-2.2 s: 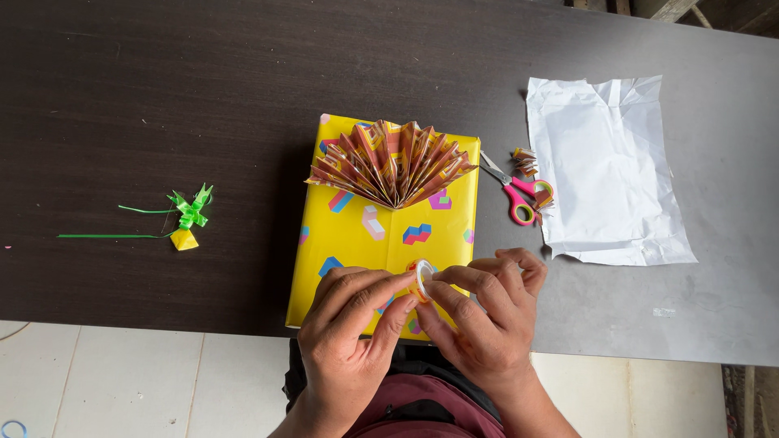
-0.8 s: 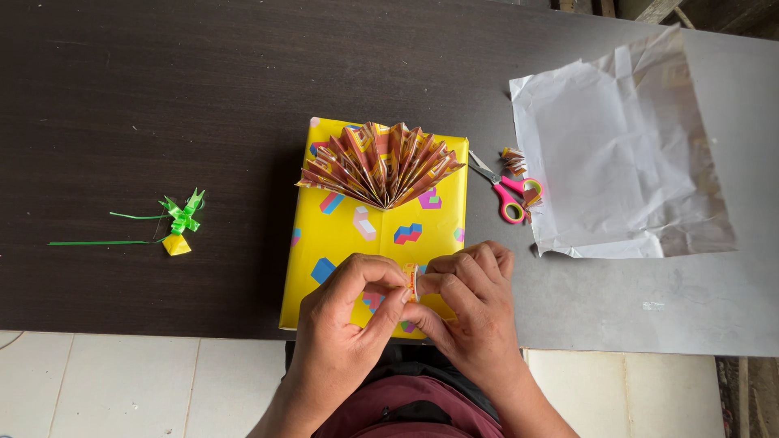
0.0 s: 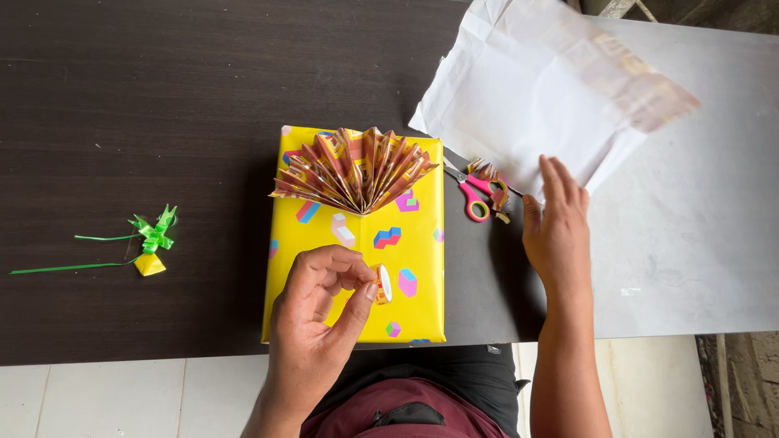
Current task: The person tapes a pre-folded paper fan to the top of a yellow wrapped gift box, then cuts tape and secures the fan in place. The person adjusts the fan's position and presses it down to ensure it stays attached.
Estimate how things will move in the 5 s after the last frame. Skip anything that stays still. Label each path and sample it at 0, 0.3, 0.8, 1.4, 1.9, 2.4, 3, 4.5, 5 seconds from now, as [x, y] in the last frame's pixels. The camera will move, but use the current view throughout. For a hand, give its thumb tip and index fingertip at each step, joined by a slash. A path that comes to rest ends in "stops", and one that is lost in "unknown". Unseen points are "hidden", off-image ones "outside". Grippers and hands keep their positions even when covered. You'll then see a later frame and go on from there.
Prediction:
small tape roll: [381, 283] [384, 277] [386, 269] [385, 268] [384, 265] [386, 264] [395, 269] [410, 267] [411, 279]
pink-handled scissors: [467, 186] [467, 186] [467, 186] [467, 186] [467, 186] [467, 186] [468, 184] [484, 286] [486, 291]
white paper sheet: [548, 97] [529, 117] [494, 91] [494, 91] [494, 91] [494, 91] [494, 91] [494, 91] hidden
pleated paper scrap: [481, 169] [481, 169] [481, 169] [458, 159] [511, 200] [513, 147] [272, 118] stops
pleated paper scrap: [499, 201] [499, 201] [499, 201] [508, 206] [516, 211] [528, 159] [400, 131] stops
left hand: [372, 290]/[359, 263] [375, 284]/[362, 257] [379, 272]/[366, 244] [380, 269]/[367, 241] [378, 268]/[364, 238] [382, 269]/[369, 241] [396, 282]/[389, 261] [411, 284]/[428, 249] [412, 292]/[432, 259]
right hand: [529, 194]/[544, 155] [543, 206]/[531, 185] [536, 193]/[515, 177] [464, 169]/[456, 149] [489, 216]/[492, 195] [503, 153]/[511, 128] [477, 210]/[480, 182] [501, 320]/[472, 280] [518, 322]/[463, 295]

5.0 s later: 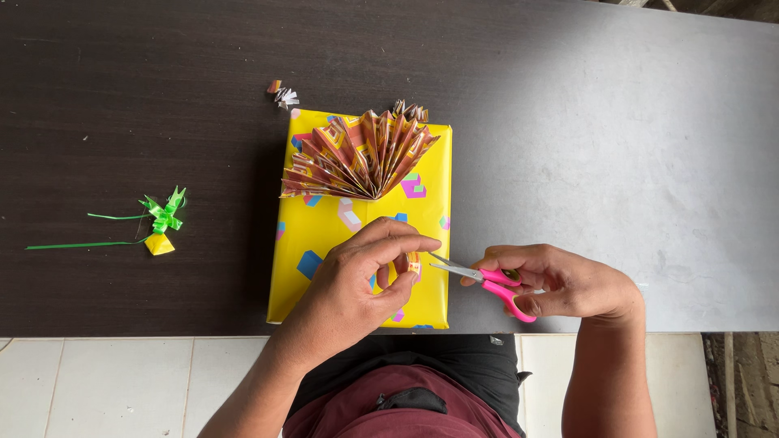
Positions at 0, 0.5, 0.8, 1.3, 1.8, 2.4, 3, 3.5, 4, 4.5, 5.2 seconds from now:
small tape roll: [414, 265] [417, 273] [417, 277] [415, 284] [420, 251] [423, 248] [420, 246] [420, 246] [413, 252] [420, 253] [415, 257]
pink-handled scissors: [489, 279] [477, 282] [472, 284] [503, 283] [484, 269] [471, 272] [463, 269] [461, 257] stops
left hand: [414, 278]/[436, 245] [423, 282]/[443, 258] [423, 284]/[445, 258] [414, 290]/[405, 196] [413, 267]/[365, 185] [417, 263]/[364, 182] [413, 260]/[367, 186] [406, 251]/[371, 188] [414, 266]/[364, 175] [399, 257]/[344, 174] [401, 241]/[336, 180]
right hand: [521, 312]/[466, 284] [505, 313]/[463, 275] [511, 299]/[461, 277] [531, 318]/[478, 298] [447, 287]/[454, 275] [432, 275]/[434, 256] [429, 274]/[431, 253] [428, 271]/[428, 252] [427, 274]/[426, 257] [434, 279]/[432, 256] [426, 278]/[424, 260]

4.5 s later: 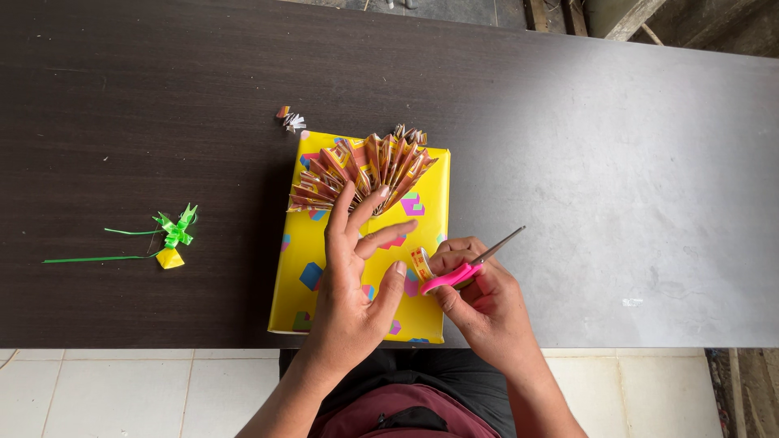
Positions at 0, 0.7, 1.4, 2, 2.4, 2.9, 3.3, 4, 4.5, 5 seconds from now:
small tape roll: [422, 264] [417, 267] [418, 256] [401, 261] [413, 280] [426, 281] [425, 286] [417, 278] [414, 278] [421, 275]
pink-handled scissors: [466, 268] [462, 268] [456, 264] [476, 300] [486, 307] [493, 304] [486, 304] [510, 241] [486, 243] [481, 245]
left hand: [402, 266]/[352, 188] [404, 251]/[344, 194] [415, 266]/[358, 184] [405, 268]/[366, 179] [421, 288]/[401, 184] [432, 293]/[426, 193] [434, 296]/[428, 198] [423, 279]/[386, 173] [412, 274]/[379, 173] [417, 278]/[385, 171]
right hand: [435, 289]/[433, 267] [428, 288]/[426, 271] [433, 292]/[434, 259] [474, 331]/[455, 295] [516, 351]/[466, 319] [529, 348]/[468, 317] [516, 337]/[458, 304] [507, 265]/[518, 238] [489, 264]/[482, 243] [490, 261]/[475, 238]

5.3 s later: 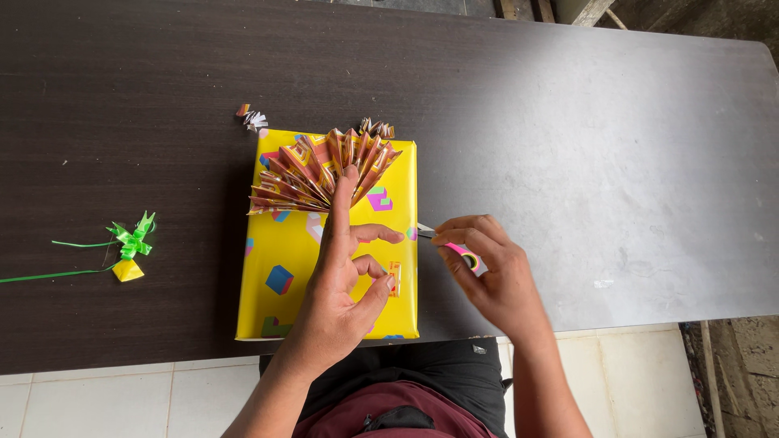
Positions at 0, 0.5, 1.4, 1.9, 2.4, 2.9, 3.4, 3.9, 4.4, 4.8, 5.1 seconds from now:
small tape roll: [394, 279] [390, 272] [442, 219] [442, 231] stops
brown patterned paper fan: [325, 172] [325, 172] [325, 172] [325, 172] [325, 172] [336, 177] [333, 180] [322, 209] [326, 204] [324, 193] [351, 202]
left hand: [394, 280]/[349, 176] [384, 273]/[312, 177] [378, 273]/[339, 183] [383, 296]/[342, 209] [360, 286]/[340, 228] [334, 246]/[340, 179] [330, 245]/[347, 184] [323, 264]/[264, 242] [328, 256]/[168, 231] [344, 244]/[178, 234] [364, 255]/[209, 242]
right hand: [444, 255]/[440, 243] [396, 298]/[403, 277] [435, 235]/[445, 199] [416, 263]/[411, 248] [406, 261]/[403, 257] [419, 223]/[416, 212] [384, 223]/[383, 202] [386, 269]/[386, 249] [392, 278]/[400, 259] [416, 274]/[423, 264] [407, 250]/[433, 241]

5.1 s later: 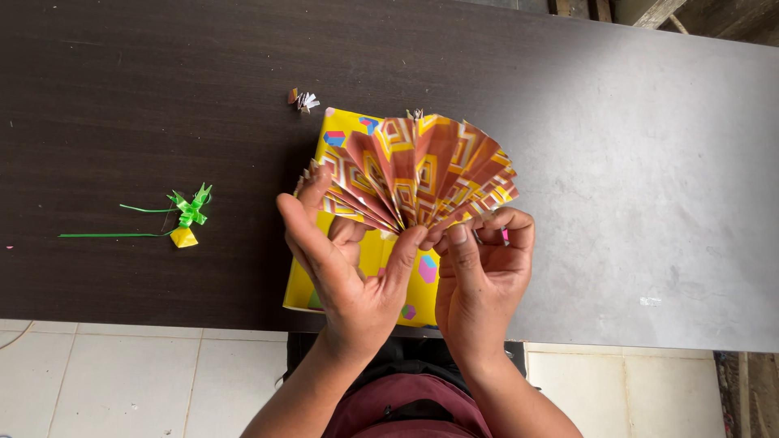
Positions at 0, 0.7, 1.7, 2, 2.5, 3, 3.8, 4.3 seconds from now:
brown patterned paper fan: [416, 173] [415, 180] [395, 171] [404, 173] [415, 184] [422, 200] [393, 172] [398, 166]
left hand: [418, 229]/[287, 195] [424, 235]/[291, 209] [414, 219]/[269, 194] [421, 227]/[274, 203] [432, 233]/[315, 194] [434, 240]/[318, 231] [413, 222]/[293, 182] [414, 218]/[284, 167]
right hand: [459, 228]/[485, 222] [450, 223]/[491, 205] [440, 230]/[481, 227] [464, 245]/[455, 248] [456, 235]/[449, 242] [453, 234]/[452, 243] [457, 256]/[415, 235] [470, 283]/[454, 277]

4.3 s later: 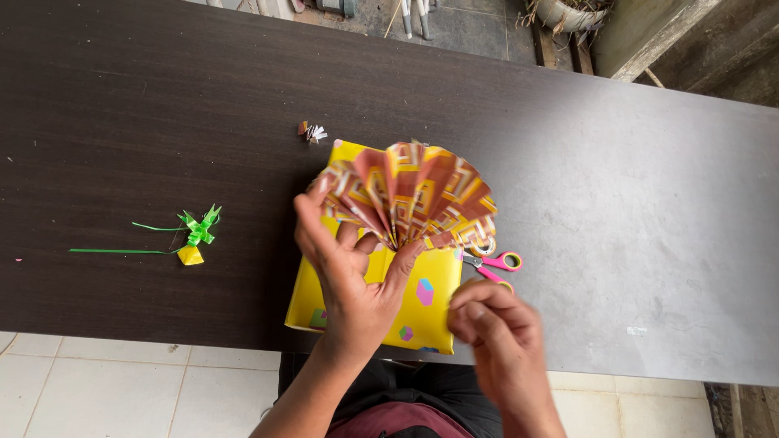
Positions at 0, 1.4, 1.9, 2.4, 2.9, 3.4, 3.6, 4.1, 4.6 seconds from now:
brown patterned paper fan: [405, 195] [469, 254] [463, 249] [459, 263] [464, 252] [454, 257] [452, 263] [445, 283] [445, 284]
left hand: [418, 243]/[301, 193] [459, 290]/[402, 205] [457, 285]/[390, 200] [443, 296]/[390, 193] [427, 266]/[403, 202] [414, 251]/[401, 234] [413, 257]/[405, 241] [412, 262]/[413, 254] [413, 266]/[412, 261]
right hand: [470, 307]/[454, 300] [461, 222]/[458, 204] [483, 220]/[481, 218] [463, 246]/[479, 185] [479, 238]/[513, 186] [478, 250]/[511, 197] [498, 256]/[518, 224] [477, 257]/[495, 235] [476, 256]/[487, 227]

